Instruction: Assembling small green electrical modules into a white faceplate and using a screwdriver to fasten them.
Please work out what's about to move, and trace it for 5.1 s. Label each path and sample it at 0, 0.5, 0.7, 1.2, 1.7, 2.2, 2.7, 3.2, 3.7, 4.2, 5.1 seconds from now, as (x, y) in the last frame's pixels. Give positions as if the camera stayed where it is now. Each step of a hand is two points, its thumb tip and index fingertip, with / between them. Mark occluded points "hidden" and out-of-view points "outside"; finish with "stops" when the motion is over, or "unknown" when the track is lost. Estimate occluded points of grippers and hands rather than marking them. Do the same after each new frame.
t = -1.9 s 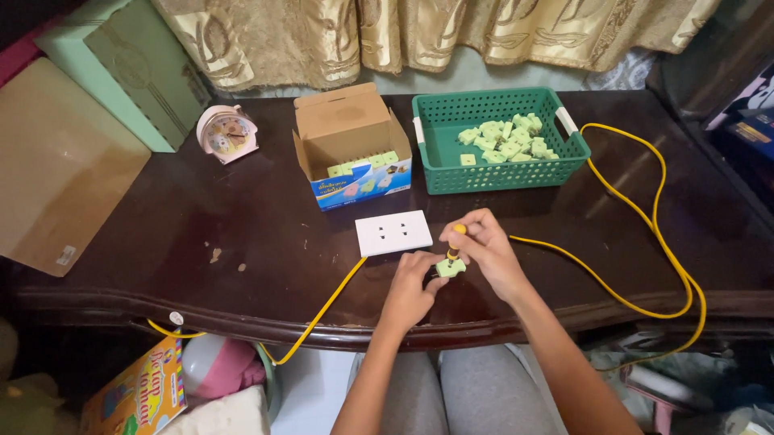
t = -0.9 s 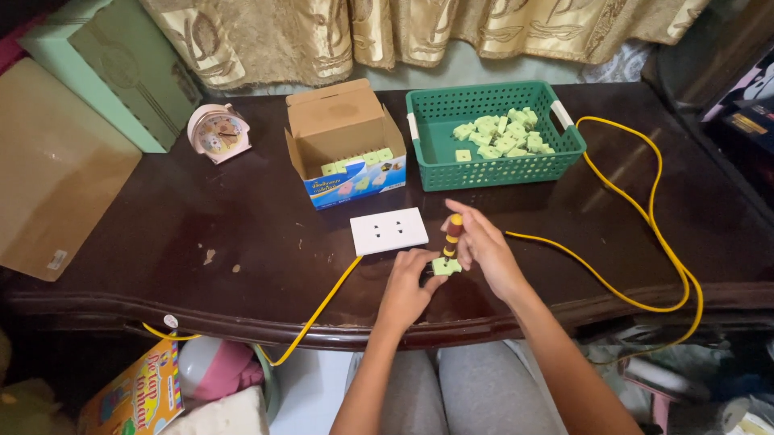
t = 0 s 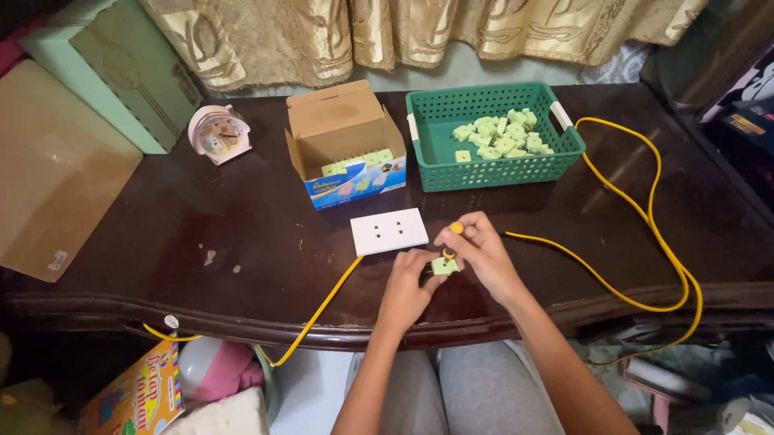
yellow and maroon screwdriver: (452, 243) (451, 242) (451, 242) (453, 242) (456, 242) (456, 242) (473, 230) (479, 234) stops
left hand: (445, 279)/(440, 258) (445, 279)/(439, 259) (444, 280)/(439, 259) (444, 280)/(440, 260) (444, 278)/(439, 259) (443, 277)/(438, 258) (443, 279)/(436, 251) (445, 290)/(426, 244) (442, 290)/(428, 245) (446, 275)/(440, 254) (457, 259)/(441, 241)
right hand: (447, 234)/(454, 226) (454, 232)/(454, 218) (450, 233)/(452, 225) (449, 232)/(455, 226) (452, 234)/(457, 224) (455, 234)/(454, 222) (482, 213)/(476, 208) (494, 214)/(485, 212) (494, 223)/(486, 224) stops

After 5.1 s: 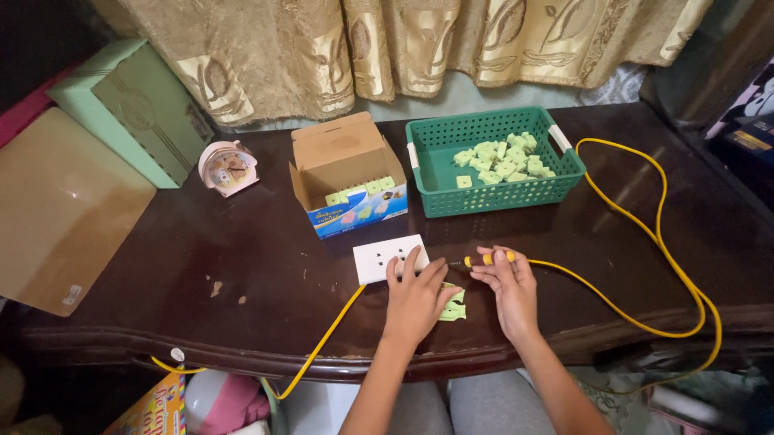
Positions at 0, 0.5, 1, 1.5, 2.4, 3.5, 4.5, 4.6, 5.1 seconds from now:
yellow and maroon screwdriver: (483, 260) (485, 255) (487, 260) (471, 273) (466, 281) stops
metal plug prong: hidden hidden (429, 292) (430, 259) (431, 266) stops
left hand: (461, 287)/(444, 268) (455, 283)/(445, 266) (428, 287)/(425, 290) (429, 271)/(428, 269) (433, 274)/(430, 264) (436, 279)/(434, 272) stops
right hand: (500, 252)/(494, 247) (491, 263)/(496, 263) (485, 270)/(493, 260) (465, 272)/(460, 266) (453, 284)/(456, 273) stops

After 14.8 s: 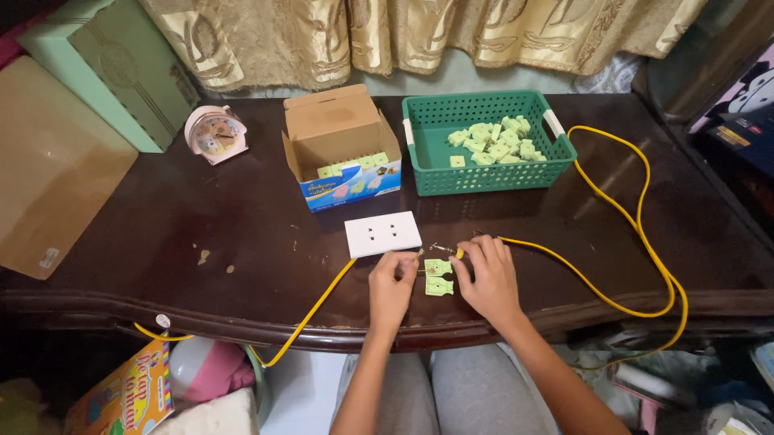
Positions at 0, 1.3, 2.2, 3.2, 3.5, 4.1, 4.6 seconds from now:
metal plug prong: (427, 271) (422, 239) (431, 246) stops

